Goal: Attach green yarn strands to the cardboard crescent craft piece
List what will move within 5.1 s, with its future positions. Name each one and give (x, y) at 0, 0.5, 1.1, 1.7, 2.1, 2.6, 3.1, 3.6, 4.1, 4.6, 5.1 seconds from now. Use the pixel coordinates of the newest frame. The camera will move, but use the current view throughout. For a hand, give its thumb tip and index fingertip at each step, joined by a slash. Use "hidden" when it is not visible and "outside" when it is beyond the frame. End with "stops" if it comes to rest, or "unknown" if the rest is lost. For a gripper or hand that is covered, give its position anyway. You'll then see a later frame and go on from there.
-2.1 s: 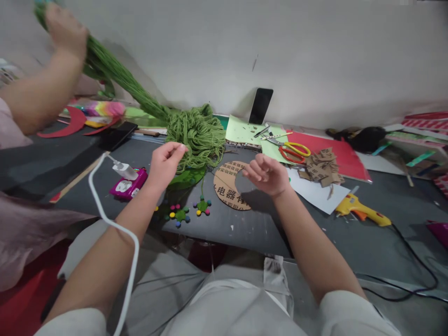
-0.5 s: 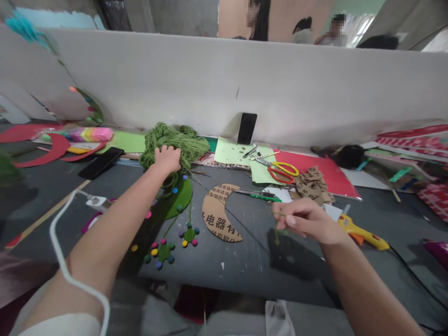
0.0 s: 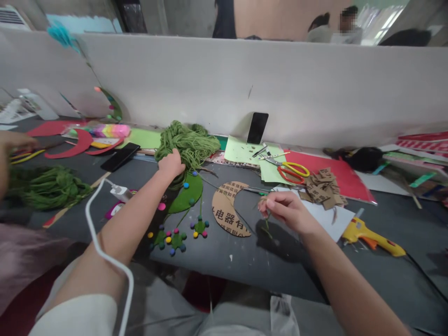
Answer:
large green yarn bundle: (188, 146) (189, 136) (186, 142) stops
green crescent with pompoms: (188, 194) (187, 165) (189, 165) (184, 208) (188, 198) (180, 212) stops
green yarn strand: (256, 194) (255, 200) (252, 211) (256, 229) (256, 222) (255, 208) (253, 214) (240, 217) (229, 213) (234, 221) (241, 223)
left hand: (185, 168)/(177, 156) (189, 136)/(182, 122) (197, 171)/(177, 158) (174, 225)/(176, 201) (190, 206)/(188, 187) (228, 201)/(227, 207) (199, 201)/(205, 188) (227, 217)/(227, 228) (191, 218)/(190, 224) (217, 226)/(210, 222) (239, 232)/(237, 227)
right hand: (265, 202)/(261, 213) (265, 212)/(262, 223) (258, 221)/(257, 232) (265, 207)/(262, 217) (260, 202)/(253, 209) (254, 205)/(257, 210) (257, 203)/(261, 210) (244, 217)/(246, 220) (250, 217)/(257, 222) (246, 222)/(247, 226) (242, 219)/(245, 223)

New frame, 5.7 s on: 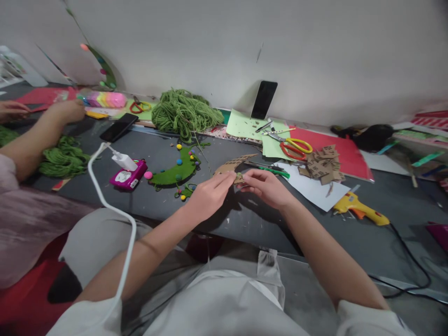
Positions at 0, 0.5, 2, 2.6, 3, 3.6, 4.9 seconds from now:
brown cardboard crescent: (225, 171) (234, 188) (193, 226) (198, 218) (193, 221) (197, 228) (203, 234)
green yarn strand: (239, 178) (246, 159) (224, 177) (226, 178) (224, 178) stops
left hand: (226, 187)/(238, 178) (222, 169)/(221, 159) (230, 184)/(222, 186) (225, 176)/(220, 179) (223, 178)/(225, 178) (229, 187)/(225, 192) (225, 180)/(224, 184)
right hand: (243, 179)/(244, 183) (257, 165)/(255, 163) (227, 180)/(227, 178) (226, 183)/(226, 184) (227, 186)/(223, 186) (226, 188)/(228, 187) (231, 189)/(229, 187)

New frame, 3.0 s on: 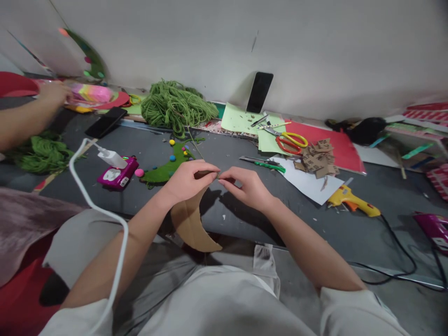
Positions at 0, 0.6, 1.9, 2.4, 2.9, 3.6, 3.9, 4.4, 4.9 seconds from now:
brown cardboard crescent: (186, 220) (190, 227) (198, 233) (197, 236) (201, 227) (190, 223) (193, 224) (204, 217) (209, 214)
left hand: (217, 175)/(220, 174) (224, 184)/(220, 188) (220, 177)/(219, 181) (223, 180)/(219, 178) (222, 178)/(221, 178) (217, 180)/(220, 181) (219, 179)/(219, 179) (217, 171)/(216, 169) (216, 165)/(214, 165)
right hand: (222, 183)/(218, 183) (221, 185)/(222, 184) (226, 186)/(224, 184) (226, 183)/(226, 185) (224, 187)/(224, 191) (226, 184)/(226, 187) (225, 183)/(224, 184) (220, 182)/(215, 166) (221, 178)/(218, 170)

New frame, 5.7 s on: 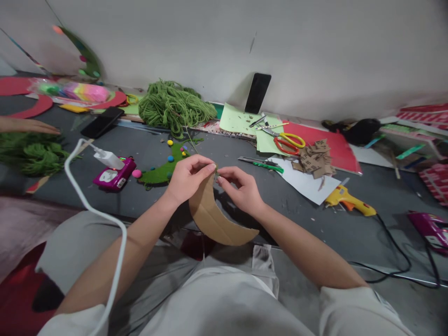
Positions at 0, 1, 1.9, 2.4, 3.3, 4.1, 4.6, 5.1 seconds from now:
brown cardboard crescent: (208, 219) (200, 221) (198, 223) (193, 225) (196, 240) (202, 235) (214, 228) (207, 220)
green yarn strand: (216, 172) (219, 172) (217, 174) (218, 179) (221, 186) (222, 184) (224, 177) (226, 174)
left hand: (217, 167)/(215, 167) (218, 173)/(215, 170) (215, 172)/(214, 172) (216, 182)/(218, 181) (229, 194)/(221, 176) (227, 192)/(220, 176) (224, 182)/(227, 173) (222, 180)/(217, 173)
right hand: (219, 181)/(217, 175) (223, 177)/(221, 178) (222, 180)/(221, 184) (225, 185)/(216, 186) (223, 186)/(223, 186) (222, 181)/(227, 189) (225, 176)/(227, 181) (233, 174)/(234, 171)

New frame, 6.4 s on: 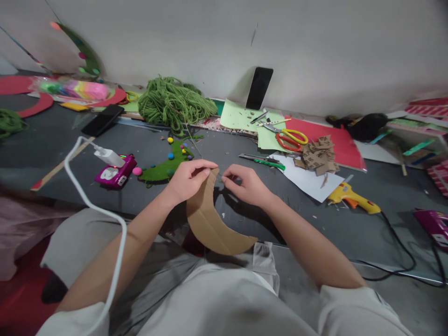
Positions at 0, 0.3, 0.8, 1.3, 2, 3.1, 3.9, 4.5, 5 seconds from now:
brown cardboard crescent: (205, 225) (202, 225) (204, 224) (204, 221) (217, 222) (187, 161) (191, 146) (193, 139) (192, 143)
green yarn strand: (220, 174) (223, 178) (217, 174) (217, 175) (221, 177) (229, 177) (231, 179) (231, 170) (231, 172)
left hand: (212, 171)/(218, 170) (221, 177)/(221, 167) (215, 174)/(212, 168) (213, 173)/(212, 167) (219, 177)/(217, 170) (214, 175)/(225, 173) (220, 166)/(227, 162) (230, 151)/(230, 154) (227, 156)/(232, 147)
right hand: (224, 181)/(225, 184) (231, 183)/(220, 163) (217, 180)/(213, 175) (215, 180)/(219, 186) (217, 177)/(226, 184) (228, 170)/(226, 177) (233, 156)/(231, 160) (234, 148)/(231, 155) (232, 150)/(230, 156)

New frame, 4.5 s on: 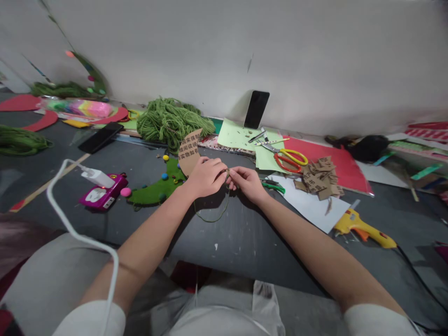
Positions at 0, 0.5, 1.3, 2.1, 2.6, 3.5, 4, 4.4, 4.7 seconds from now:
right hand: (230, 172)/(228, 178) (228, 174)/(227, 179) (228, 178)/(226, 177) (230, 180)/(227, 179) (229, 176)/(231, 176) (237, 173)/(234, 175) (381, 247)/(379, 238) (378, 249)/(372, 237) (375, 237)/(369, 229)

